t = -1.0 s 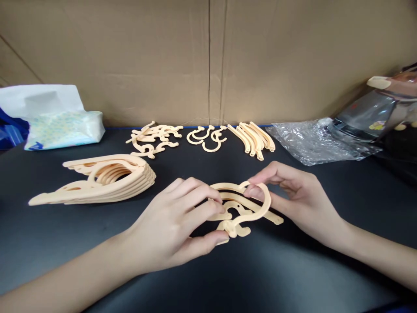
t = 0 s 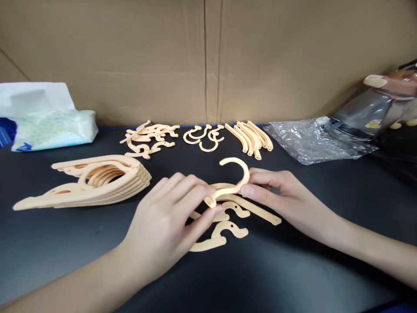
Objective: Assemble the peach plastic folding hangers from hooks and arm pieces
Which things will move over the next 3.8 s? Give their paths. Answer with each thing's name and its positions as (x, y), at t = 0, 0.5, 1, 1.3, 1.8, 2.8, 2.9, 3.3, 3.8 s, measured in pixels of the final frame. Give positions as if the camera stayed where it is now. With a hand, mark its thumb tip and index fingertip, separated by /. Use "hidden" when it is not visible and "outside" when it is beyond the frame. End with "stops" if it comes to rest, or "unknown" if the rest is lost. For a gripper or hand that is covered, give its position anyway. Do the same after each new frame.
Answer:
peach plastic hanger hook: (244, 181) (260, 176) (256, 183) (256, 182) (256, 181) (225, 165) stops
long curved peach hanger arm: (248, 205) (244, 203) (222, 195) (200, 177) (185, 235) (181, 203) stops
left hand: (216, 204)/(214, 199) (206, 201)/(208, 199) (193, 178)/(194, 178) (153, 153)/(162, 156) (192, 167)/(203, 175) (212, 203)/(207, 212) (211, 201)/(208, 209) (212, 202)/(213, 208) (211, 203)/(219, 188)
right hand: (238, 188)/(243, 205) (251, 170)/(247, 190) (249, 175)/(241, 190) (248, 173)/(242, 191) (248, 173)/(242, 191) (215, 165)/(219, 162) (215, 164)/(219, 163) (217, 163)/(222, 164) (217, 165)/(223, 167)

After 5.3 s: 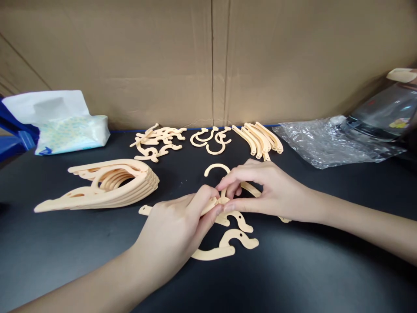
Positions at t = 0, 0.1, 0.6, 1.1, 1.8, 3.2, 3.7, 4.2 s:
peach plastic hanger hook: (227, 176) (229, 176) (231, 175) (229, 167) (228, 174) (235, 171) (232, 170) (226, 160)
long curved peach hanger arm: (181, 211) (181, 211) (183, 214) (184, 208) (194, 200) (187, 209) (183, 210) (188, 219)
left hand: (216, 204)/(215, 206) (217, 205)/(216, 206) (222, 208)/(217, 212) (213, 206)/(217, 202) (216, 203)/(221, 204) (221, 206)/(218, 205) (224, 202)/(222, 198) (230, 187)/(226, 188)
right hand: (223, 210)/(219, 200) (223, 210)/(221, 201) (225, 214)/(229, 207) (228, 198)/(223, 198) (226, 204)/(223, 200) (230, 200)/(231, 205) (231, 195)/(231, 200) (250, 185)/(253, 189)

